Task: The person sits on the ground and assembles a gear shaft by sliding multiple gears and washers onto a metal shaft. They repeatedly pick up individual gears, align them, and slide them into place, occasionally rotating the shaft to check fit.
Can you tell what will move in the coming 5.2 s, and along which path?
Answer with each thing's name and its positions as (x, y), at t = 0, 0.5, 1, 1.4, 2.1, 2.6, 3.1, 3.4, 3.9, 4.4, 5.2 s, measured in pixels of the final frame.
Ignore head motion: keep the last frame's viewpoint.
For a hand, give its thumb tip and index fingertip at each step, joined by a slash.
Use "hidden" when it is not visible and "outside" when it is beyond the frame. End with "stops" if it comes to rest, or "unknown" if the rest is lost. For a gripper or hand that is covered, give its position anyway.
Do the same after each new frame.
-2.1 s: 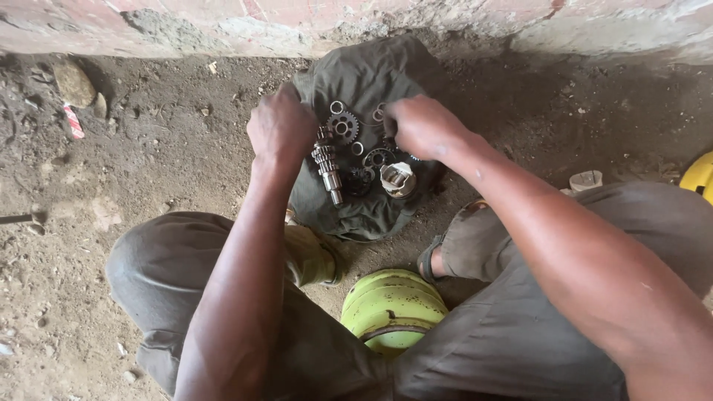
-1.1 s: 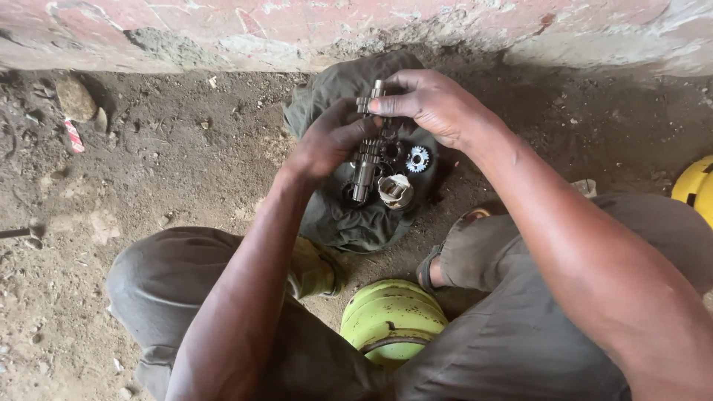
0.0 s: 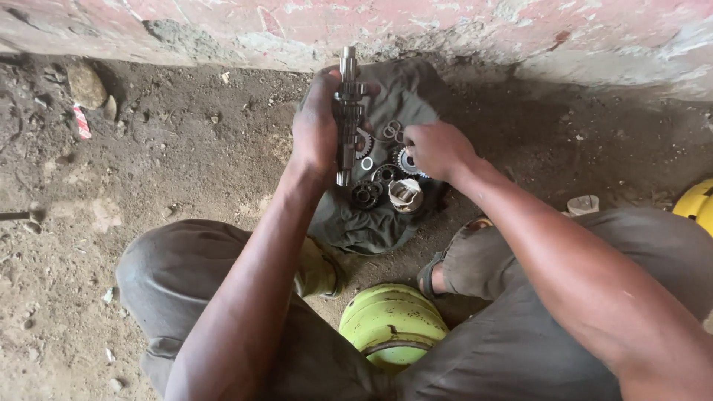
metal gear shaft: (346, 116) (323, 129) (380, 119) (320, 107) (359, 101) (373, 116) (362, 113) (378, 112) (364, 115) (335, 108) (285, 129)
medium dark gear: (424, 96) (419, 128) (414, 158) stops
left hand: (330, 77)/(351, 72) (333, 75)/(359, 70) (351, 93)/(396, 85) (308, 72)/(361, 70) (401, 122)/(388, 99) (404, 143)/(391, 106) (407, 138)/(391, 76) (417, 143)/(399, 79) (350, 95)/(395, 75) (333, 86)/(399, 84) (296, 80)/(319, 91)
right hand: (409, 152)/(412, 154) (382, 183)/(389, 165) (379, 191)/(386, 174) (388, 176)/(375, 167) (402, 89)/(401, 77) (413, 121)/(391, 89) (396, 123)/(373, 91) (396, 126)/(379, 95) (424, 60)/(408, 35) (412, 64)/(410, 68) (379, 207)/(373, 193)

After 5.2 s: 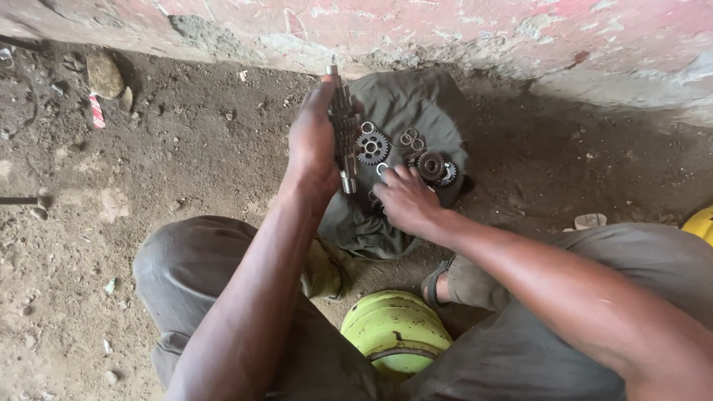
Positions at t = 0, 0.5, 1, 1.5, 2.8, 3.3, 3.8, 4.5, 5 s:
metal gear shaft: (341, 127) (356, 168) (354, 182) (357, 187) stops
medium dark gear: (430, 166) (430, 166) (431, 165) (431, 146) (395, 102) (393, 110) (404, 116) (441, 128) (453, 128)
pale metal piston: (424, 200) (424, 200) (424, 200) (424, 200) (400, 191) (388, 206) stops
left hand: (325, 82)/(345, 94) (371, 127)/(363, 139) (361, 149)/(342, 155) (366, 154)/(351, 145) (392, 107)/(387, 91) (397, 111)/(396, 99) (400, 111)/(398, 97) (425, 139)/(426, 111) (432, 128)/(427, 106)
right hand: (390, 212)/(385, 198) (413, 147)/(416, 143) (427, 170)/(424, 150) (429, 136)/(427, 130) (411, 178)/(420, 183) (434, 181)/(438, 191) (427, 184)/(431, 186) (442, 138)/(440, 131) (449, 114)/(448, 100)

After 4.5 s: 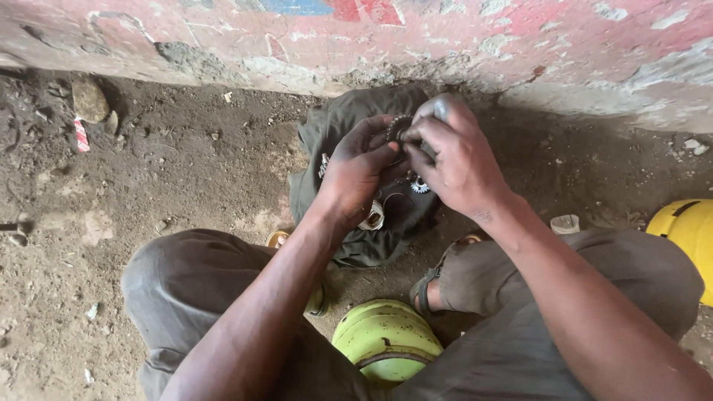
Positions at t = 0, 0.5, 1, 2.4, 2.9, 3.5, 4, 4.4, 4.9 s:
medium dark gear: (401, 133) (406, 136) (395, 130) (358, 108) (350, 106) (352, 107) (351, 107) (345, 103) (336, 100)
large dark gear: (370, 212) (370, 212) (370, 212) (370, 212) (370, 212) (370, 212) (370, 212) (374, 214) (393, 113)
pale metal piston: (371, 215) (371, 215) (371, 215) (371, 215) (395, 202) hidden hidden hidden (405, 202)
left hand: (398, 148)/(398, 123) (403, 137)/(399, 118) (394, 137)/(393, 118) (362, 111)/(357, 102) (355, 105)/(350, 96) (356, 104)/(350, 95) (356, 106)/(353, 97) (349, 103)/(346, 93) (336, 104)/(330, 95)
right hand: (413, 146)/(410, 139) (417, 124)/(416, 111) (411, 117)/(405, 107) (377, 176)/(394, 188) (422, 198)/(421, 201) (385, 190)/(380, 199) (394, 196)/(374, 197) (403, 206)/(378, 213) (399, 114)/(402, 108)

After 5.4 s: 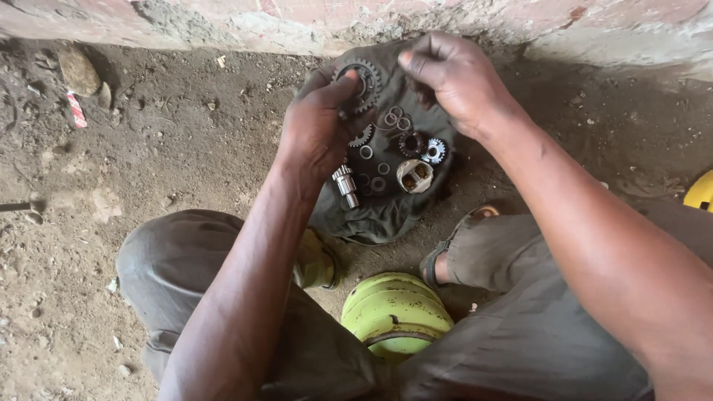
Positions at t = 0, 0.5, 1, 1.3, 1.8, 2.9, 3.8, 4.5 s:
large dark gear: (359, 85) (323, 69) (309, 67) (313, 67) (322, 75) (349, 114) (358, 110) (360, 107)
shiny silver gear: (433, 150) (433, 150) (433, 150) (426, 157) (403, 85) (408, 52) (387, 92) (385, 52)
small black gear: (411, 144) (408, 143) (396, 132) (406, 137) stops
left hand: (354, 77)/(349, 74) (320, 58)/(327, 56) (305, 53)/(310, 55) (309, 56)/(317, 55) (321, 62)/(325, 62) (356, 78)/(360, 81) (341, 74)/(370, 58) (328, 58)/(375, 52)
right hand: (402, 61)/(410, 71) (411, 146)/(418, 135) (402, 127)/(412, 128) (430, 154)/(442, 154) (408, 88)/(413, 93) (408, 50)/(417, 56) (374, 115)/(377, 97) (407, 71)/(404, 64)

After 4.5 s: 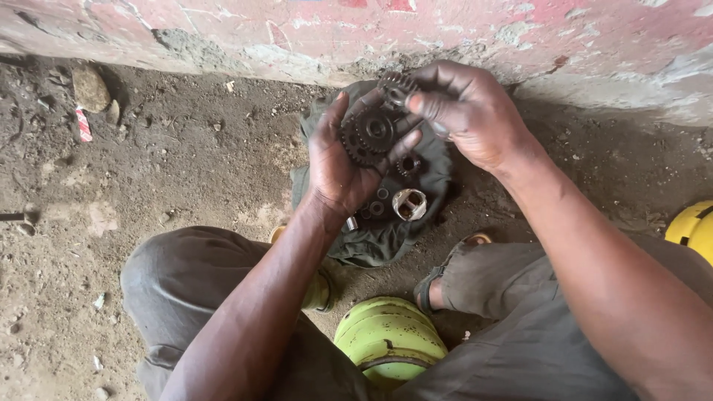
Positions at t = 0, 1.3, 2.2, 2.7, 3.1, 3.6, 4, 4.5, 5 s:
large dark gear: (369, 136) hidden hidden (373, 210) stops
shiny silver gear: (399, 92) (417, 83) (449, 67) (485, 38) (436, 71) (431, 80) (431, 80) (424, 85) (396, 162)
small black gear: (408, 164) (408, 164) (415, 129) (421, 103) (402, 96) (403, 98) (381, 102) (309, 87) (340, 104)
left hand: (342, 92)/(383, 89) (346, 124)/(347, 111) (417, 171)/(427, 156) (407, 117)/(407, 80) (406, 120)/(391, 81) (422, 123)/(394, 75) (410, 115)/(387, 76) (290, 72)/(301, 60) (336, 75)/(330, 71)
right hand: (413, 107)/(410, 101) (436, 86)/(435, 77) (458, 70)/(460, 73) (492, 58)/(494, 56) (457, 92)/(456, 74) (447, 83)/(445, 80) (458, 70)/(447, 78) (443, 97)/(445, 86) (394, 174)/(399, 167)

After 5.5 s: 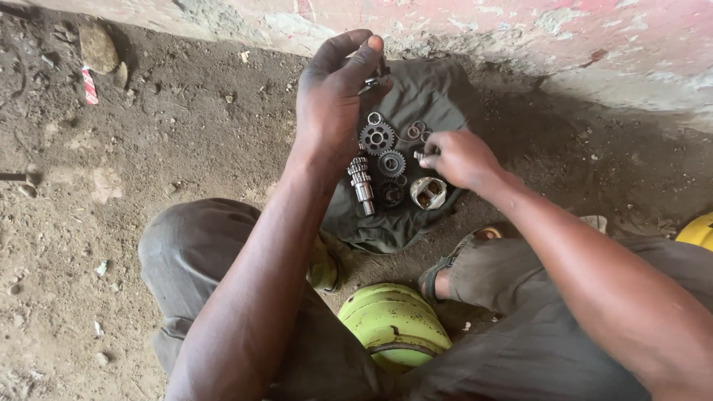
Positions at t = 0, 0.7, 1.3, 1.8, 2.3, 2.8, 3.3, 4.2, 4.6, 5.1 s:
shiny silver gear: (424, 156) (420, 149) (454, 84) (453, 90) (446, 97) (445, 99) (444, 100) (458, 89) stops
small black gear: (373, 76) (377, 82) hidden hidden hidden (426, 161) stops
left hand: (375, 44)/(371, 41) (374, 50)/(376, 61) (382, 89)/(396, 76) (413, 152)/(420, 139) (409, 171)/(433, 151) (383, 144)/(390, 118) (372, 143)/(377, 111) (361, 133)/(369, 92) (398, 160)/(396, 109) (412, 114)/(415, 128)
right hand: (422, 165)/(426, 160) (428, 136)/(432, 132) (465, 84)/(468, 77) (467, 72)/(462, 85) (461, 75)/(441, 96) (459, 78)/(452, 92) (458, 81)/(457, 86) (471, 69)/(465, 82) (467, 74)/(464, 80) (465, 72)/(461, 81)

